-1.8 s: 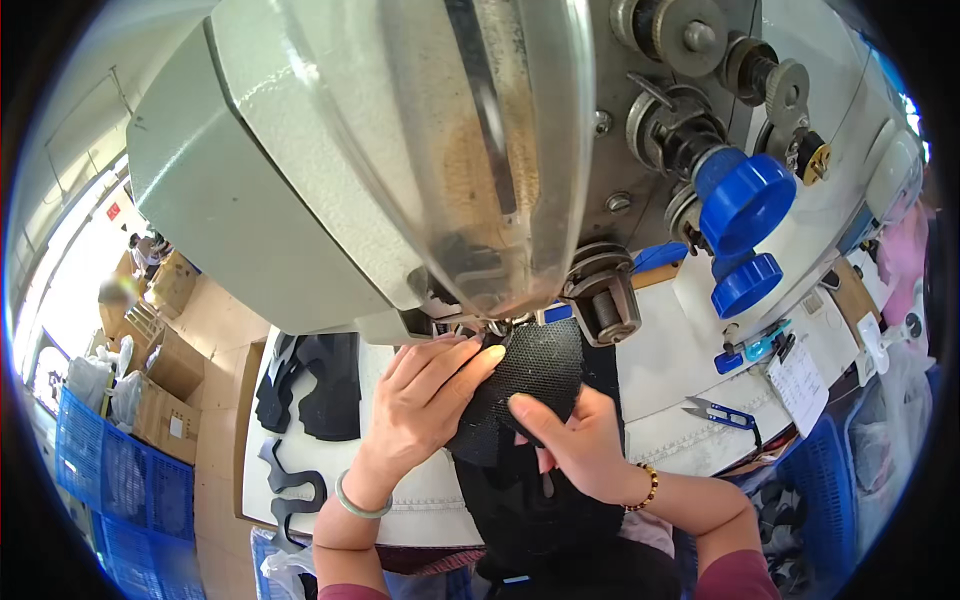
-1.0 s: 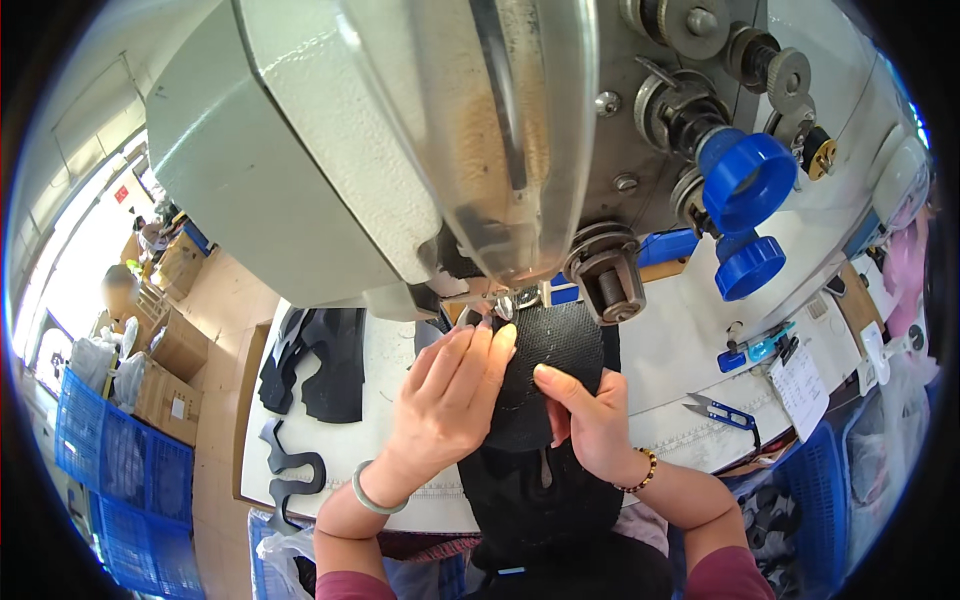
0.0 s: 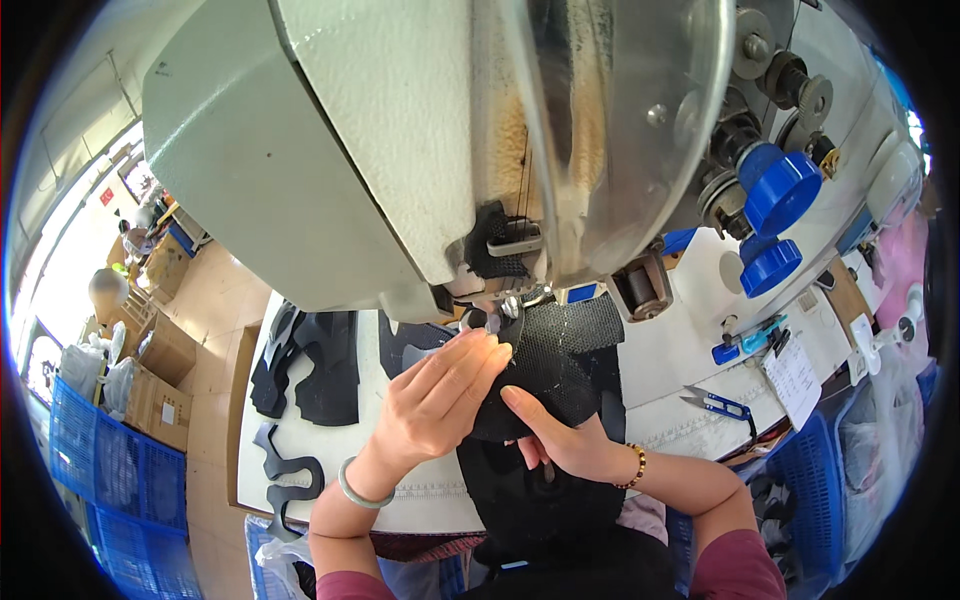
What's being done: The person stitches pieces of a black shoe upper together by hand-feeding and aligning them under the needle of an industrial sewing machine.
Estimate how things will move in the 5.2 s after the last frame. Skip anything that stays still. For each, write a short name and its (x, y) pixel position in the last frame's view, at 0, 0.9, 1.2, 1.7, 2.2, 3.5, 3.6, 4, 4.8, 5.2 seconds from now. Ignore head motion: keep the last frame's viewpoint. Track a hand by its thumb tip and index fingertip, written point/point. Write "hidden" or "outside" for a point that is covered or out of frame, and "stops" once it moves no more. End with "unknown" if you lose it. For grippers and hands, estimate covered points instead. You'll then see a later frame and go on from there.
black mesh shoe upper: (543, 352) (539, 358) (518, 368) (520, 367) (505, 385) (539, 364) (541, 364) (535, 362) (551, 361) (547, 359)
left hand: (475, 377)/(496, 350) (492, 371)/(495, 335) (461, 368)/(493, 342) (460, 372)/(501, 338) (477, 368)/(501, 331) (477, 378)/(517, 346) (498, 383)/(531, 355) (502, 395)/(528, 377) (496, 381)/(524, 367) (483, 362)/(510, 336)
right hand: (509, 399)/(500, 389) (543, 372)/(535, 399) (508, 396)/(510, 426) (515, 392)/(522, 440) (503, 412)/(490, 435) (561, 311)/(551, 328) (576, 306)/(583, 343) (608, 326)/(627, 357) (595, 327)/(613, 343) (591, 315)/(600, 313)

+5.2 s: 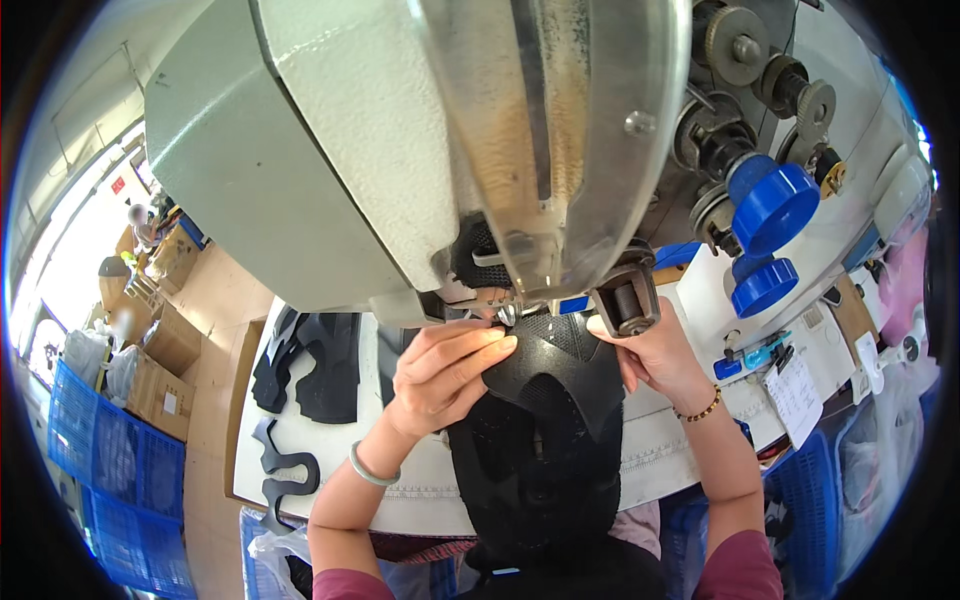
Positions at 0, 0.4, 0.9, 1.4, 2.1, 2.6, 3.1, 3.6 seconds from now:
black mesh shoe upper: (543, 367) (560, 379) (550, 376) (526, 351) (531, 356) (506, 341) (541, 332) (552, 325)
left hand: (480, 368)/(507, 343) (512, 384)/(516, 360) (496, 373)/(506, 347) (527, 440)/(539, 395) (517, 406)/(534, 387) (510, 392)/(532, 379) (503, 369)/(523, 345) (509, 357)/(520, 336)
right hand: (589, 325)/(599, 323) (594, 336)/(588, 340) (580, 344)/(589, 371) (563, 354)/(573, 381) (596, 320)/(580, 333) (584, 315)/(583, 307) (587, 312)/(583, 292) (602, 305)/(580, 305)

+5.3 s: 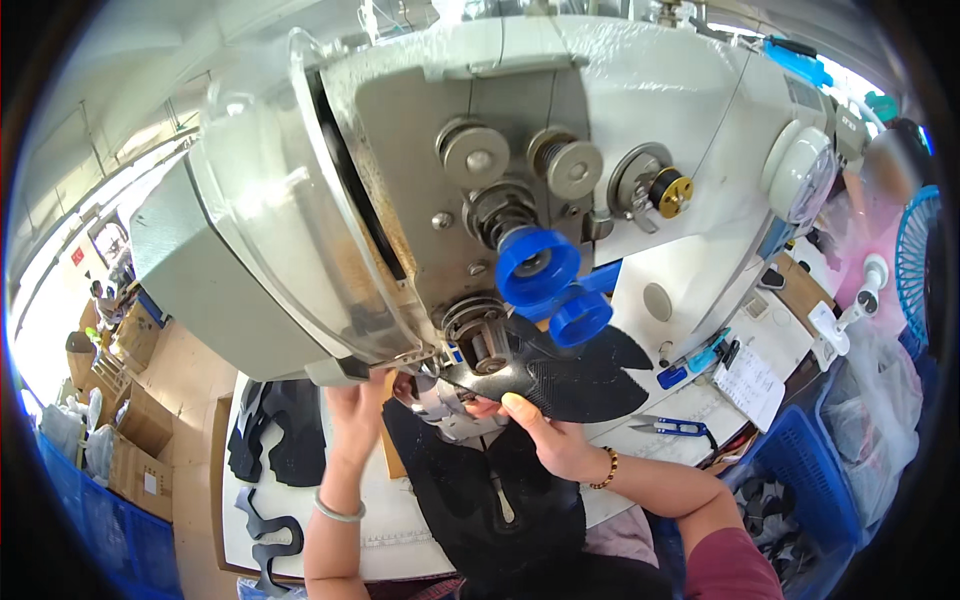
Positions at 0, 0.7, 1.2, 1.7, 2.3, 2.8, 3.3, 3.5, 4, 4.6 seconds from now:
black mesh shoe upper: (558, 375) (233, 348) (292, 417) (276, 433) stops
black mesh shoe upper: (498, 492) (498, 492) (498, 492) (470, 495) (481, 480) (508, 459) (508, 464) (509, 462) stops
left hand: (386, 373)/(393, 363) (193, 308)/(206, 317) (291, 414)/(275, 416) (416, 512)/(391, 480) (411, 479)/(443, 458) (439, 443)/(475, 412) (439, 439)/(469, 413) (438, 435)/(470, 407) (464, 473)/(481, 460) (448, 446)/(467, 427)
right hand: (513, 400)/(485, 398) (560, 344)/(538, 374) (476, 502)/(493, 455) (468, 501)/(460, 469) (490, 418)/(479, 412) (503, 384)/(509, 365) (503, 379)/(505, 353) (548, 361)/(547, 331) (521, 414)/(496, 405) (522, 382)/(486, 374)

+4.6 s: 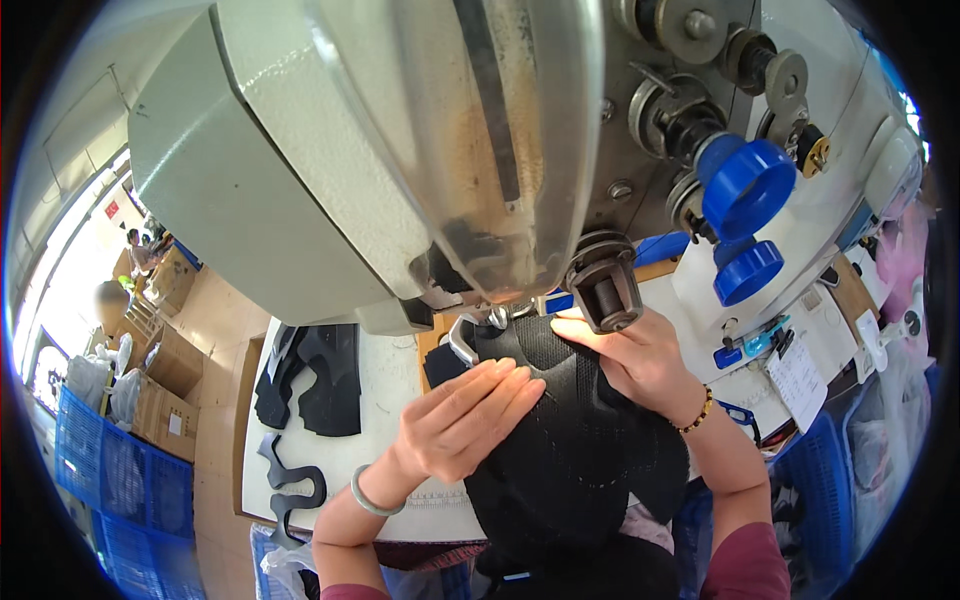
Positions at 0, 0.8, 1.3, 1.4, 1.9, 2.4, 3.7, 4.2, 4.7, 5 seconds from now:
black mesh shoe upper: (570, 420) (551, 403) (552, 405) (550, 406) (524, 355) (527, 346) (520, 353) (525, 360) (517, 348) (519, 345)
left hand: (506, 403)/(532, 384) (464, 396)/(502, 371) (526, 395)/(516, 351) (525, 399)/(511, 349) (482, 382)/(488, 341) (478, 350)/(477, 324) (494, 384)/(505, 342) (494, 397)/(503, 346) (506, 391)/(522, 356) (501, 385)/(519, 353)
right hand: (593, 340)/(560, 326) (592, 333)/(563, 312) (595, 336)/(564, 320) (597, 341)/(562, 325) (584, 376)/(553, 350) (569, 386)/(562, 369) (580, 337)/(554, 322) (589, 339)/(552, 330) (601, 342)/(551, 331) (581, 341)/(550, 329)

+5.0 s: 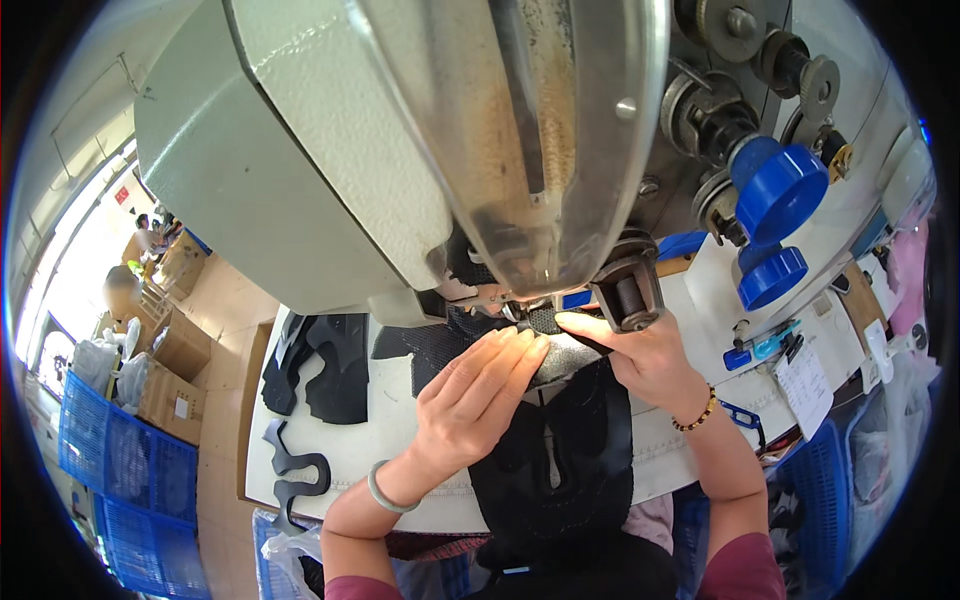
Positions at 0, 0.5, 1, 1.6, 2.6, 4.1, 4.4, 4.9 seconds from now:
black mesh shoe upper: (533, 337) (536, 324) (569, 350) (561, 346) (559, 395) (565, 462) (553, 473) (537, 454)
wavy dark gray overlay strip: (312, 459) (312, 459) (312, 459) (312, 459) (312, 459) (312, 459) (309, 458) (252, 510)
left hand: (513, 377)/(533, 346) (524, 376)/(542, 341) (516, 364)/(537, 337) (515, 365)/(534, 335) (500, 361)/(522, 350) (288, 410)/(277, 412) (286, 435)/(278, 448) (204, 461)/(241, 478)
right hand: (596, 336)/(565, 323) (598, 358)/(566, 330) (630, 331)/(638, 309) (588, 361)/(573, 339) (556, 398)/(588, 432) (591, 561)/(573, 521) (601, 443)/(611, 377) (558, 421)/(552, 395)

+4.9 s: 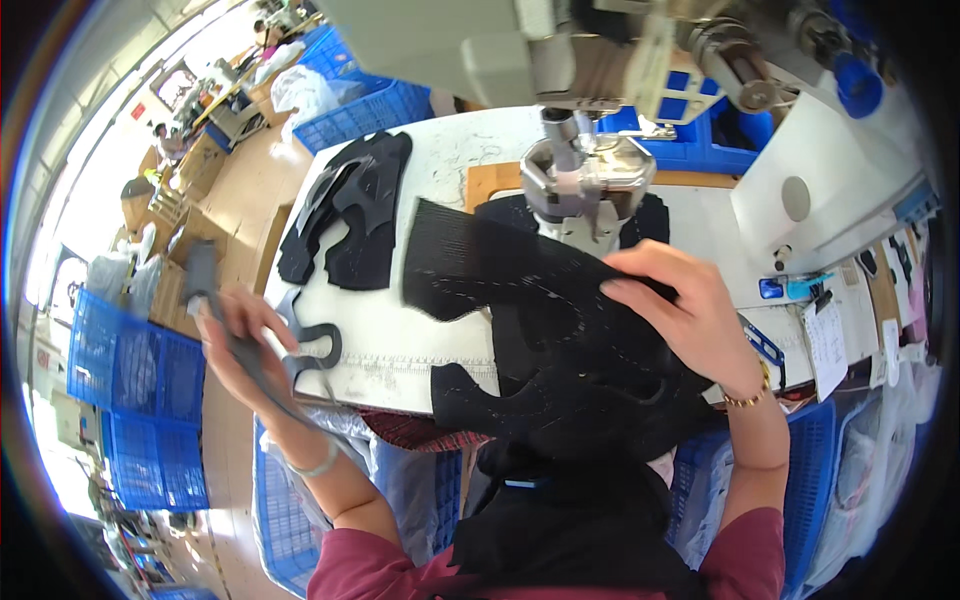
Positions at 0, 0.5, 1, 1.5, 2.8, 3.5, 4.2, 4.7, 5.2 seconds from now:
black mesh shoe upper: (578, 330) (587, 331) (608, 289) (611, 253) (625, 231) (629, 203) (617, 208) stops
wavy dark gray overlay strip: (247, 352) (557, 271) (637, 289) (635, 272) (619, 255) (635, 215) (624, 214) (624, 207) (618, 224)
left hand: (205, 316)/(244, 338) (556, 315)/(526, 315) (568, 259)/(564, 209) (543, 250)/(530, 218) (550, 239)/(508, 165) (582, 209)/(576, 190) (581, 219)/(575, 194) (581, 211)/(578, 185) (555, 238)/(579, 196)
right hand: (611, 288)/(607, 259) (592, 264)/(585, 227) (676, 307)/(688, 315) (648, 296)/(649, 295) (634, 287)/(634, 278) (659, 229)/(671, 222) (650, 223)/(668, 212) (652, 207)/(671, 202) (631, 222)/(657, 226)

